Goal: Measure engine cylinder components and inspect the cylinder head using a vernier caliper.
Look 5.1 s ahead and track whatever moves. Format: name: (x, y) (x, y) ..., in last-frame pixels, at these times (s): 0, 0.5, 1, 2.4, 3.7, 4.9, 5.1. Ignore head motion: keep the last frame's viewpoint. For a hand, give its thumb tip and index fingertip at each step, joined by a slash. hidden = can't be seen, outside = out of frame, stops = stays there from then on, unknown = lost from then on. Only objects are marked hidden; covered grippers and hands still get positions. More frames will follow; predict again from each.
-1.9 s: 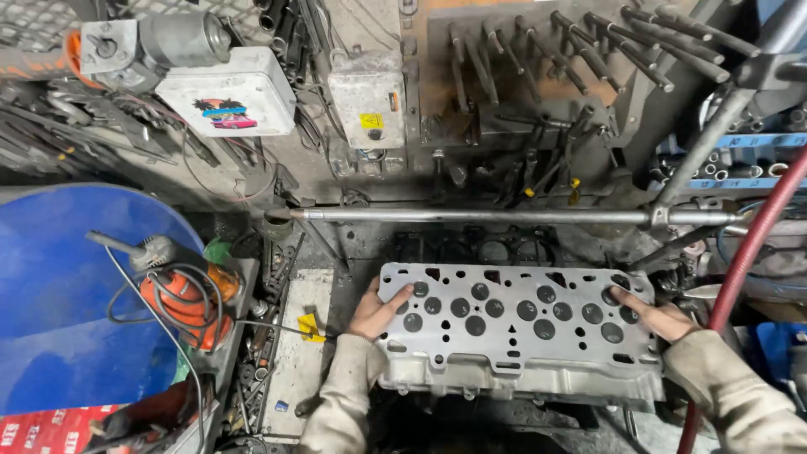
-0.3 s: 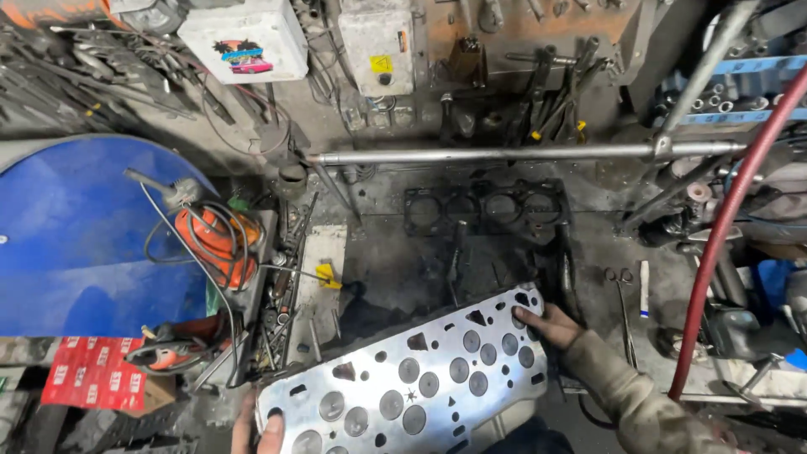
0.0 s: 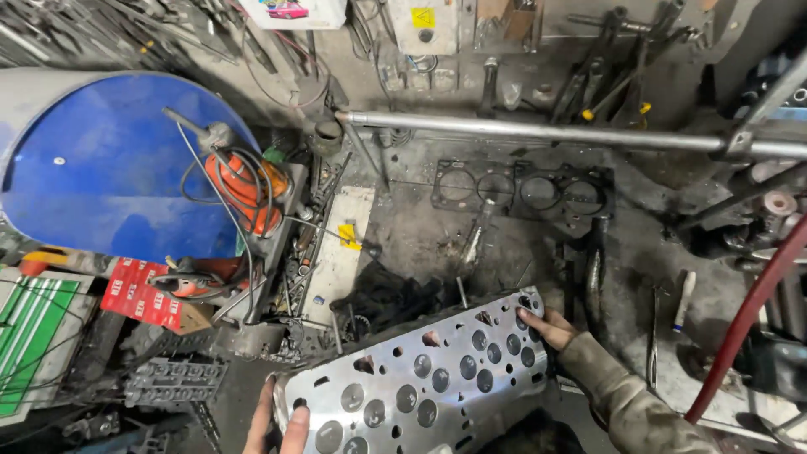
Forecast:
aluminum engine cylinder head: (416, 385) (438, 406) (461, 378) (580, 264) (562, 279) (562, 292) (562, 292)
left hand: (298, 413)/(271, 383) (333, 442)/(290, 411) (399, 415)/(339, 364) (482, 260)/(428, 292) (541, 386)/(478, 300) outside/(299, 437) outside
right hand: (521, 314)/(516, 316) (531, 319)/(526, 317) outside/(484, 369) (739, 231)/(652, 204) (595, 282)/(609, 238) outside/(373, 444) outside/(399, 442)

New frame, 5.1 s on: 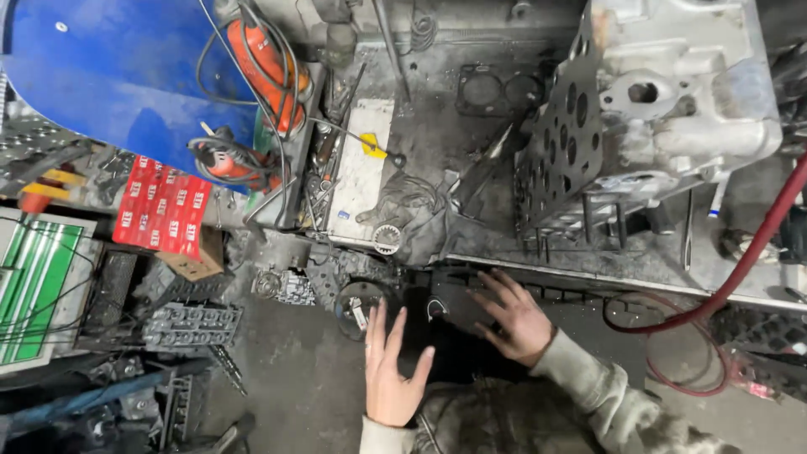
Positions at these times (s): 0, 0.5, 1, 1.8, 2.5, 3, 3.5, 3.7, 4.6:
left hand: (428, 349)/(401, 308) (542, 356)/(539, 304) (613, 336)/(624, 314) (548, 315)/(509, 288) (384, 299)/(369, 280) (372, 114)/(375, 101) outside outside outside
right hand: (478, 329)/(467, 295) (577, 343)/(598, 306) (706, 336)/(757, 313) (614, 276)/(609, 258) (409, 269)/(403, 251) (347, 94)/(351, 83) outside outside outside

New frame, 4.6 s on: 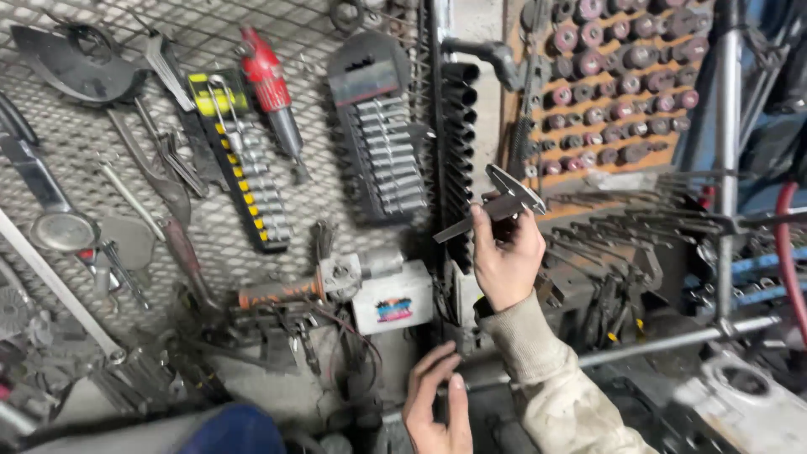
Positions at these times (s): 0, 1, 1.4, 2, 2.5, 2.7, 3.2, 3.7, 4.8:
steel vernier caliper: (498, 208) outside outside outside outside outside outside outside outside
left hand: (454, 376)/(453, 358) outside outside outside outside outside outside outside outside
right hand: (475, 212)/(490, 206) outside outside outside outside outside outside outside outside

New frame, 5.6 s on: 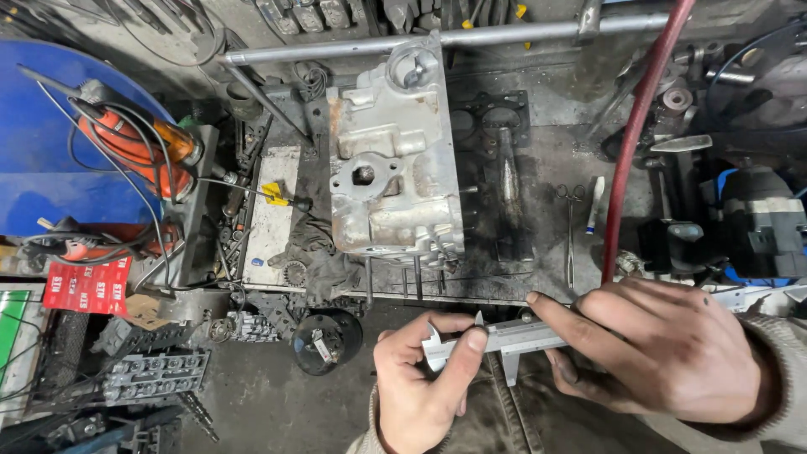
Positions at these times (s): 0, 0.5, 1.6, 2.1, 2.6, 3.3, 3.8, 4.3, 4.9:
steel vernier caliper: (561, 332) (540, 324) (541, 319) (541, 316) (542, 317) (538, 319) (538, 322) (542, 329) (542, 329)
left hand: (478, 334)/(481, 335) (465, 323)/(478, 318) (462, 318)/(467, 320) (463, 318)/(471, 314) (466, 320)/(474, 313) (462, 322)/(474, 312) (461, 325)/(476, 315) (465, 328)/(480, 319) (465, 329)/(481, 320)
right hand: (561, 360)/(537, 297) (549, 352)/(522, 289) (542, 345)/(530, 292) (546, 352)/(530, 286) (551, 345)/(528, 283) (550, 353)/(524, 285) (557, 366)/(527, 289) (552, 362)/(530, 296) (550, 365)/(527, 296)

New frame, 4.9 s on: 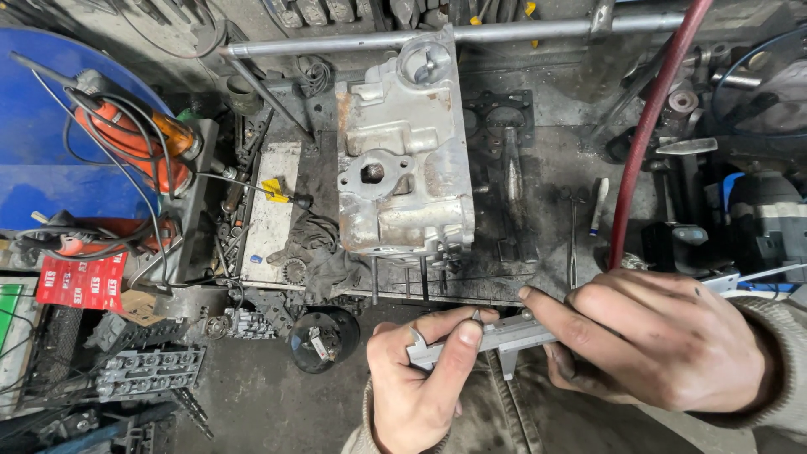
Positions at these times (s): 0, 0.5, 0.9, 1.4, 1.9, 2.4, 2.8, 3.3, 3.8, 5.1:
steel vernier caliper: (552, 327) (553, 326) (552, 325) (552, 323) (552, 325) (550, 321) (549, 321) (545, 320) (541, 318) (622, 298)
left hand: (475, 326)/(490, 317) (476, 325)/(490, 316) (474, 323)/(489, 316) (475, 321)/(490, 315) (474, 321)/(489, 317) (471, 320)/(485, 313) (474, 319)/(486, 313) (475, 321)/(488, 315) (474, 325)/(487, 317) (570, 314)/(566, 301)
right hand: (560, 363)/(538, 293) (561, 348)/(541, 291) (560, 361)/(537, 288) (561, 365)/(539, 287) (560, 355)/(535, 284) (566, 356)/(539, 317) (550, 338)/(536, 295) (540, 325)/(524, 301) (525, 327)/(527, 301) (617, 309)/(604, 286)

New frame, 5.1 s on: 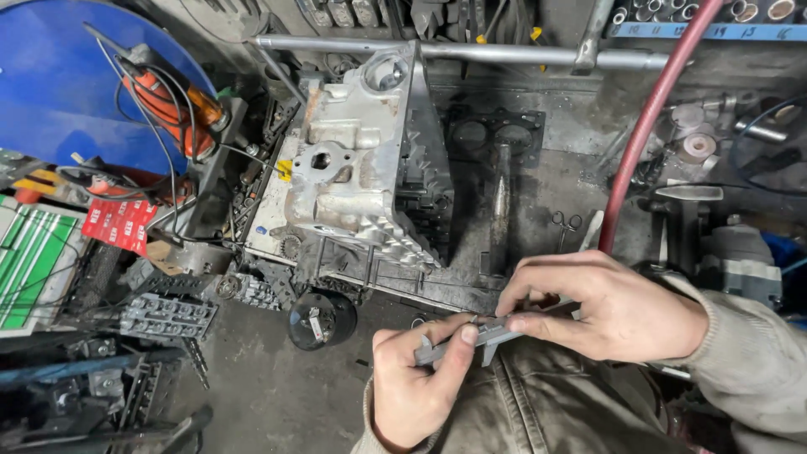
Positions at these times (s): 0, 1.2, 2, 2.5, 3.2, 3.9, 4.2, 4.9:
steel vernier caliper: (523, 325) (591, 146) (533, 136) (537, 135) (542, 147) (526, 142) stops
left hand: (471, 330)/(475, 319) (396, 96)/(312, 56) (389, 88)/(292, 71) (391, 83)/(296, 59) (432, 200)/(436, 190) (398, 167)/(402, 167) (399, 163)/(409, 171) (400, 162)/(403, 164)
right hand: (512, 334)/(510, 311) (585, 144)/(585, 138) (516, 132)/(528, 122) (517, 134)/(532, 122) (522, 149)/(535, 123) (505, 147)/(509, 128) (504, 147)/(507, 128) (500, 146)/(502, 127)

